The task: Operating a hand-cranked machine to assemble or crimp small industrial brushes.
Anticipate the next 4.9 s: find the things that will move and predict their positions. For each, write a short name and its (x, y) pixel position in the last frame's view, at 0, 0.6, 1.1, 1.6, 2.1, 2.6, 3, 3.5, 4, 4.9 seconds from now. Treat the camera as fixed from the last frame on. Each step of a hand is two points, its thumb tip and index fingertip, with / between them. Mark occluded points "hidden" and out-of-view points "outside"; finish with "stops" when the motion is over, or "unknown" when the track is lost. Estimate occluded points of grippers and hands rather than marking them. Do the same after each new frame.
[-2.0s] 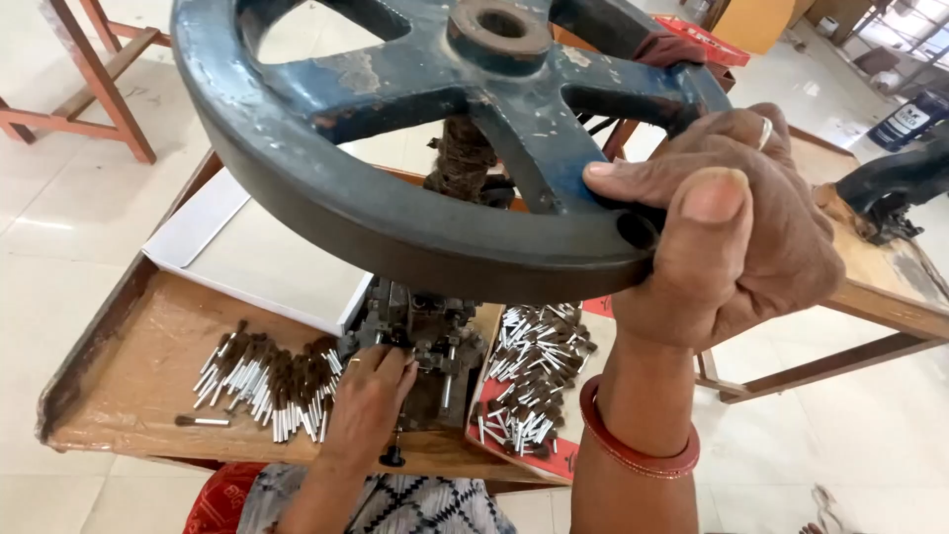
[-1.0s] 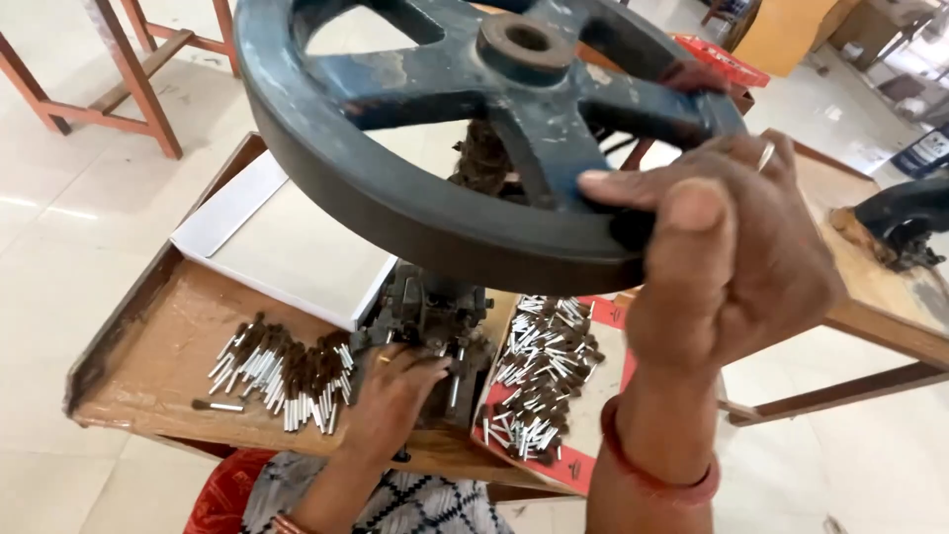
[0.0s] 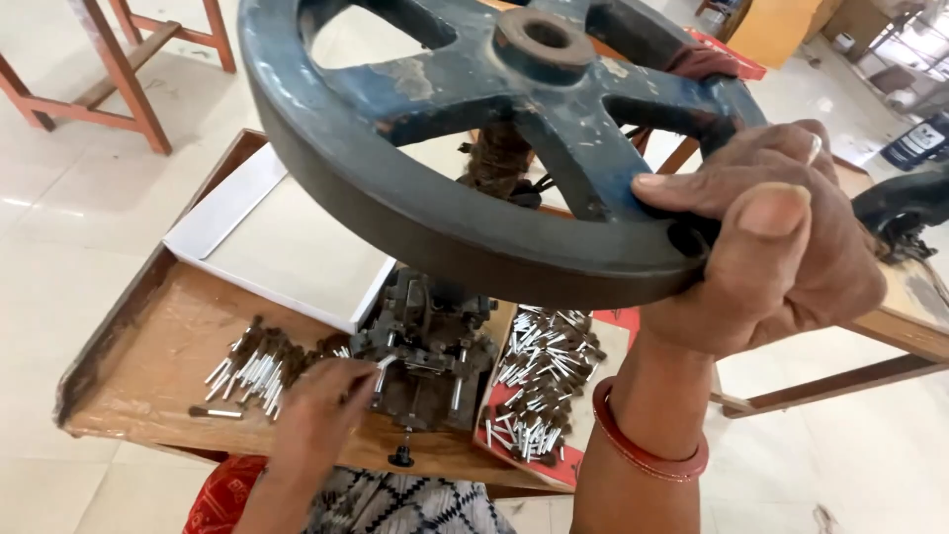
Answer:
large blue spoked handwheel: (512, 101) (516, 108) (457, 98) (533, 110) (515, 98) (529, 100) (545, 122) (524, 107) (517, 96) (472, 188)
small brush with metal ferrule: (374, 371) (428, 362) (410, 359) hidden hidden hidden hidden hidden hidden hidden
small brush with metal ferrule: hidden hidden hidden hidden (208, 360) (384, 378) (426, 369) (432, 357) (442, 362) hidden
left hand: (371, 374)/(368, 364) (436, 415)/(423, 363) (422, 391)/(416, 363) (358, 370)/(338, 381) (197, 372)/(186, 378) (386, 385)/(386, 376) (444, 389)/(418, 358) (439, 400)/(427, 361) (443, 372)/(428, 357) (258, 371)/(248, 365)
right hand: (770, 197)/(678, 196) (773, 201)/(680, 193) (441, 203)/(451, 183) (744, 195)/(699, 188) (595, 297)/(605, 205) (746, 178)/(651, 178) (730, 197)/(638, 196) (729, 181)/(634, 197) (707, 193)/(628, 208) (694, 215)/(644, 214)

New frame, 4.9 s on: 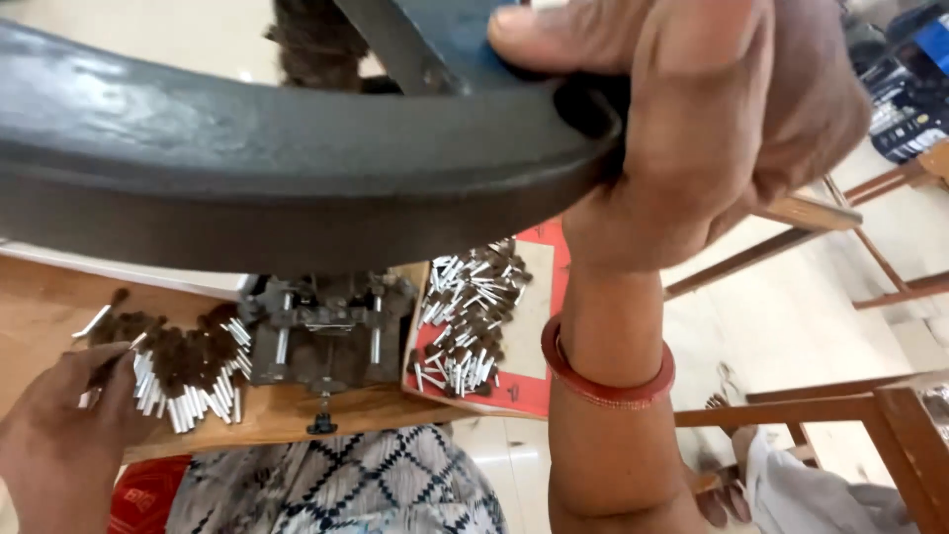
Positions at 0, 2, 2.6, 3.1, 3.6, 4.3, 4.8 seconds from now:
large blue spoked handwheel: (297, 82) hidden hidden hidden hidden (229, 79) (278, 91)
small brush with metal ferrule: (119, 360) (452, 382) (430, 375) (409, 386) (452, 365) hidden hidden
left hand: (128, 370)/(114, 365) (456, 389)/(448, 386) (423, 400)/(426, 376) (396, 400)/(412, 375) (445, 397)/(443, 357) unknown

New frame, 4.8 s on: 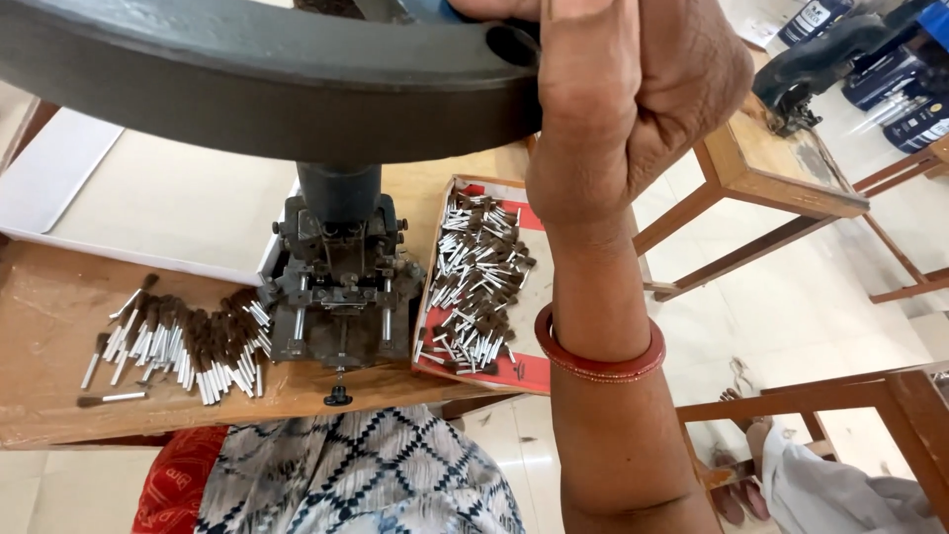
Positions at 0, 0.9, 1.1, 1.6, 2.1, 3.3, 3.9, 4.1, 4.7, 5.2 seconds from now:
large blue spoked handwheel: (282, 62) (295, 72) (459, 28) outside outside outside outside outside outside outside
small brush with metal ferrule: (93, 360) (70, 372) (72, 385) (280, 361) (348, 322) (373, 318) hidden hidden hidden hidden
small brush with metal ferrule: hidden hidden hidden hidden hidden hidden (98, 388) (142, 374) (344, 313) (352, 312)
right hand: outside (683, 72)/(633, 75) (663, 91)/(653, 84) (664, 23)/(571, 45) (654, 32)/(556, 36) outside/(536, 42) (537, 119)/(529, 76) (561, 83)/(519, 64) (705, 21)/(562, 53) outside/(554, 47)

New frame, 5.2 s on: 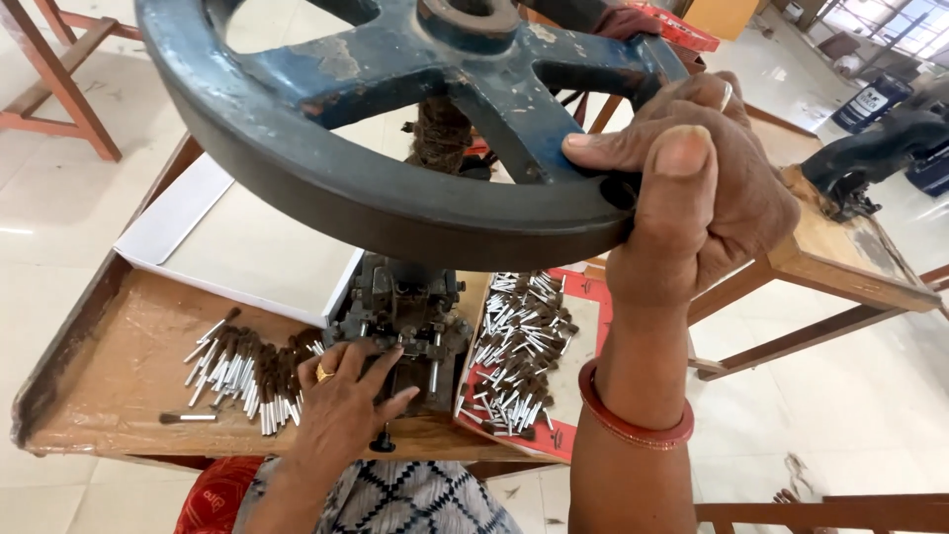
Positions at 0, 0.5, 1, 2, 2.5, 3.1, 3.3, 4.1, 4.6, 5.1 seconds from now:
large blue spoked handwheel: (430, 77) (389, 81) (454, 67) (430, 102) (455, 100) (459, 82) (461, 87) (443, 92) (440, 100) (425, 92)
small brush with metal ferrule: hidden hidden (196, 359) (402, 349) (411, 354) (490, 367) hidden hidden hidden hidden
small brush with metal ferrule: (218, 325) (218, 325) (218, 325) (218, 325) (218, 325) (218, 325) (228, 328) (401, 354) (408, 351) (409, 355)
left hand: (416, 401)/(396, 356) (404, 366)/(402, 346) (216, 356)/(208, 361) (423, 402)/(400, 349) (430, 393)/(405, 361) (455, 390)/(470, 368) (270, 339)/(264, 344) (401, 367)/(393, 361) (420, 407)/(401, 350) (406, 386)/(405, 362)
right hand: (687, 154)/(596, 166) (544, 179)/(505, 173) (717, 131)/(636, 134) (716, 144)/(626, 161) (520, 154)/(508, 209) (709, 132)/(617, 153) (705, 155)/(622, 162) (690, 158)/(609, 167) (676, 152)/(603, 163) (269, 157)/(322, 177)

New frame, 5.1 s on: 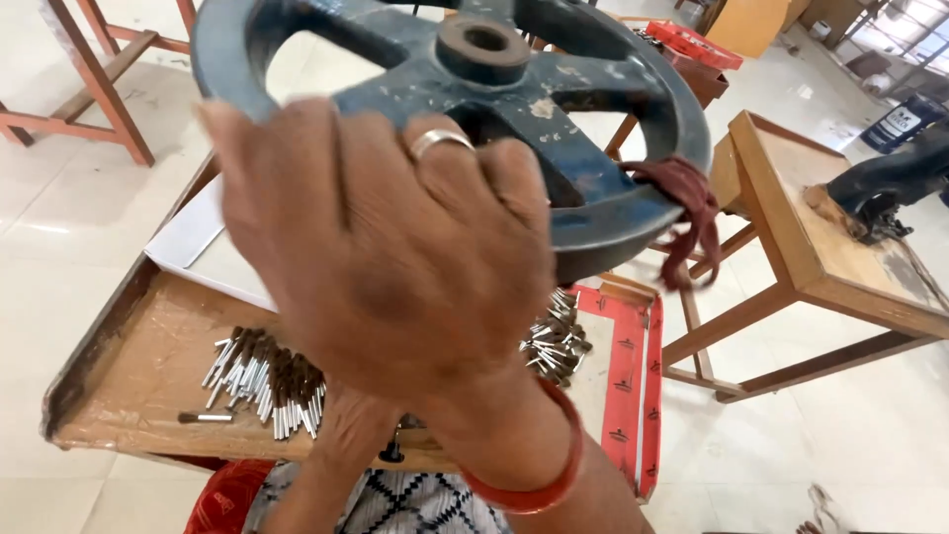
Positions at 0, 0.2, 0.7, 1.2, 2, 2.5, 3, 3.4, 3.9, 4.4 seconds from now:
large blue spoked handwheel: (457, 101) (452, 96) (480, 94) (482, 100) (480, 105) (466, 95) (490, 90) (489, 90) (463, 107) (490, 110)
small brush with metal ferrule: hidden hidden (214, 347) (307, 359) (419, 356) (415, 352) hidden hidden hidden hidden
small brush with metal ferrule: hidden hidden hidden hidden hidden hidden hidden (215, 364) (412, 365) (418, 358)
left hand: (414, 390)/(413, 366) (410, 380)/(417, 357) (235, 336)/(231, 336) (301, 369)/(300, 360) (428, 412)/(413, 360) (421, 382)/(414, 364) (330, 361)/(317, 371) (231, 371)/(224, 366) (425, 380)/(401, 353) (424, 400)/(411, 363)
right hand: (303, 158)/(352, 180) (623, 184)/(567, 190) (664, 191)/(642, 176) (719, 181)/(641, 180) (707, 189)/(624, 185) (490, 192)/(482, 179) (713, 152)/(632, 174) (730, 165)/(663, 182) (740, 165)/(651, 176) (663, 190)/(604, 225)

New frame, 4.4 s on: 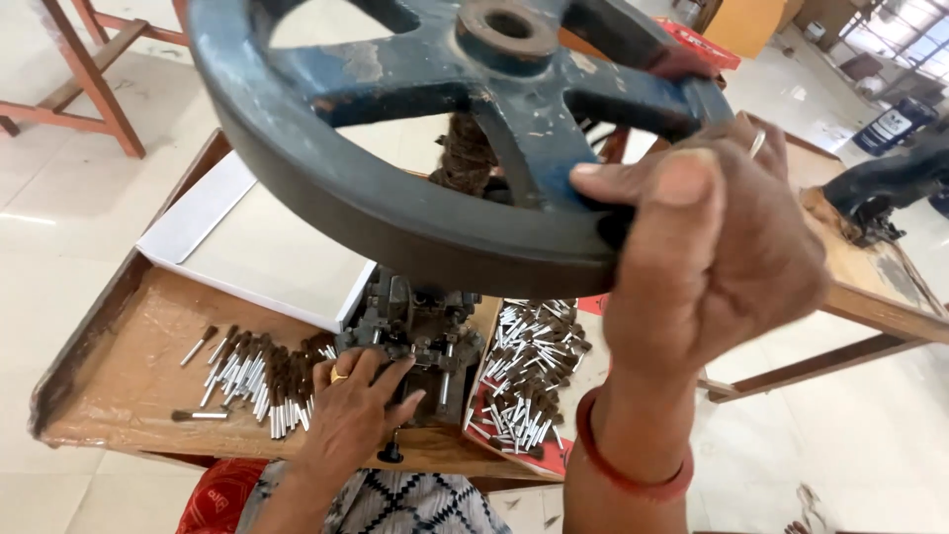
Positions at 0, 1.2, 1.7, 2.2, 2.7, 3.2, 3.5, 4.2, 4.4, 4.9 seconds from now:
large blue spoked handwheel: (472, 92) (474, 69) (432, 85) (480, 97) (430, 62) (485, 62) (444, 79) (453, 82) (465, 79) (424, 62)
small brush with metal ferrule: (199, 344) (201, 357) (405, 361) (418, 359) (460, 369) hidden hidden hidden hidden hidden
small brush with metal ferrule: hidden hidden hidden hidden hidden (209, 379) (248, 373) (410, 348) (411, 352) (458, 359)
left hand: (420, 399)/(406, 361) (216, 362)/(212, 359) (415, 365)/(396, 350) (423, 397)/(409, 358) (449, 374)/(465, 360) (211, 388)/(198, 391) (260, 377)/(250, 370) (423, 400)/(404, 350) (417, 392)/(407, 353) (452, 371)/(468, 350)
right hand: (669, 178)/(603, 217) (758, 147)/(667, 163) (764, 134)/(660, 156) (632, 161)/(580, 204) (704, 108)/(616, 153) (676, 118)/(610, 141) (704, 158)/(640, 171) (735, 159)/(637, 161) (577, 149)/(546, 196) (740, 110)/(636, 146)

